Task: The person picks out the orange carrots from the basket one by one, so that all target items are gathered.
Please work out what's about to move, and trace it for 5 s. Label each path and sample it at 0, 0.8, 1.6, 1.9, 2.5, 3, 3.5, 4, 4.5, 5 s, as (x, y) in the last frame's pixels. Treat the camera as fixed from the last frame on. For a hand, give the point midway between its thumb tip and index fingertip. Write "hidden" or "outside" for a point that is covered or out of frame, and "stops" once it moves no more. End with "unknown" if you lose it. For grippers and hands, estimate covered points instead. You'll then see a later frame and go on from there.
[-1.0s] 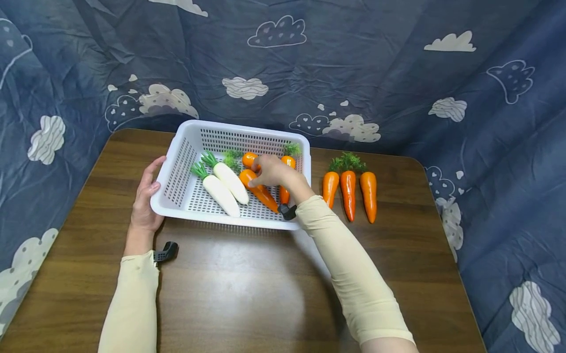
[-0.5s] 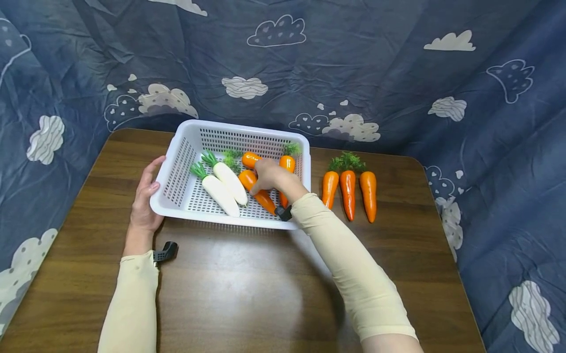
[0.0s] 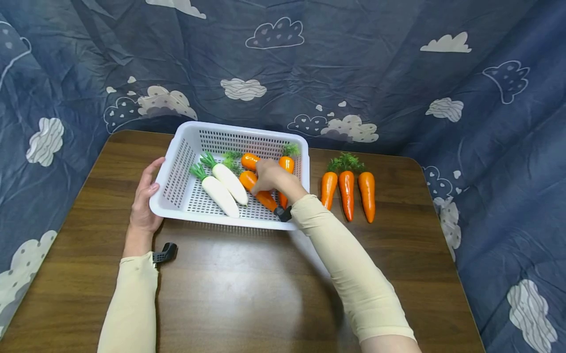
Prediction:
orange toy carrot with green top: (260, 193) (264, 182) (271, 175) (277, 170) (295, 156) (319, 154) (338, 157) (355, 165) (373, 173) (384, 182)
right hand: (265, 187) (272, 178) (277, 173) (284, 167) (302, 154) (325, 150) (345, 153) (362, 159) (380, 168) (391, 177)

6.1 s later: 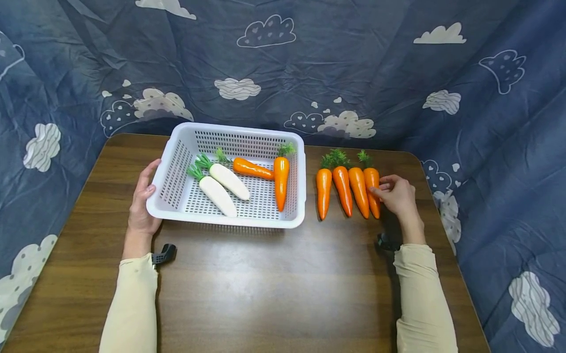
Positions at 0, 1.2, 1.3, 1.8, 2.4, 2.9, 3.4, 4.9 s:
right hand: (383, 184) (385, 175) (383, 173) (367, 166) (344, 156) (325, 149) (308, 151) (288, 151)

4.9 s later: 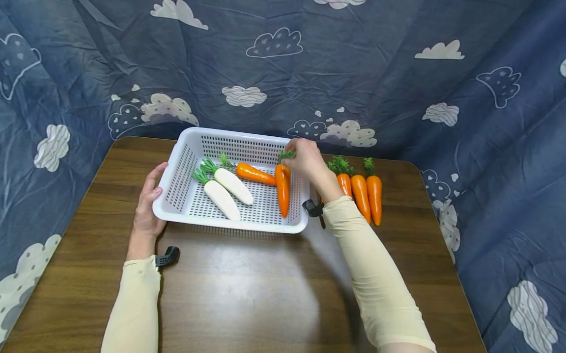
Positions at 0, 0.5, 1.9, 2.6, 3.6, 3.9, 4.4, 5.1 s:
orange toy carrot with green top: (255, 175) (255, 175) (255, 175) (251, 183) (259, 172) (271, 167) (304, 161) (351, 169)
orange toy carrot with green top: (283, 188) (283, 189) (279, 201) stops
right hand: (293, 157) (284, 164) (280, 185) (262, 185) (269, 176) (280, 170) (311, 164) (356, 171)

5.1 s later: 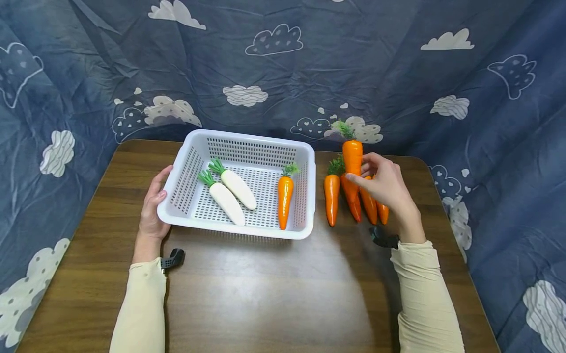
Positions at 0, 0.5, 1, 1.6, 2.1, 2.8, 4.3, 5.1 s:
orange toy carrot with green top: (353, 170) (378, 180) (397, 188) (398, 197) stops
right hand: (360, 169) (386, 179) (404, 186) (404, 195) (403, 197) (411, 193) (389, 169) (338, 157)

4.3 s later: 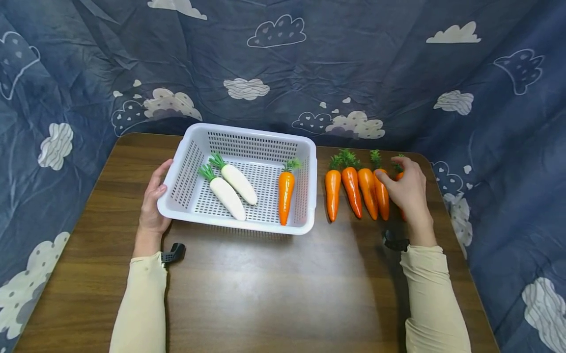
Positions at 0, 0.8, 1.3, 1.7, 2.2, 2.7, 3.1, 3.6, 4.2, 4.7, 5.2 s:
orange toy carrot with green top: (286, 196) (286, 196) (286, 196) (286, 196) (286, 196) (286, 196) (286, 198) (280, 198) (268, 196) stops
right hand: (391, 165) (340, 153) (316, 151) (304, 152) (292, 161) (285, 171) (284, 172) (283, 175) (282, 186) stops

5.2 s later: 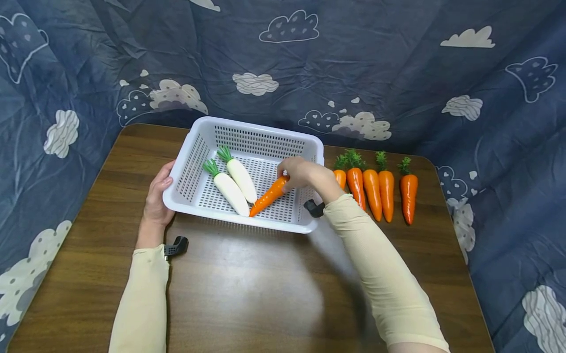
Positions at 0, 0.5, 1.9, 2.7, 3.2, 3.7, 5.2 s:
orange toy carrot with green top: (271, 194) (273, 194) (281, 181) (307, 159) (349, 155) (397, 161) (403, 193)
right hand: (290, 187) (293, 184) (301, 175) (332, 154) (374, 152) (424, 156) (414, 173)

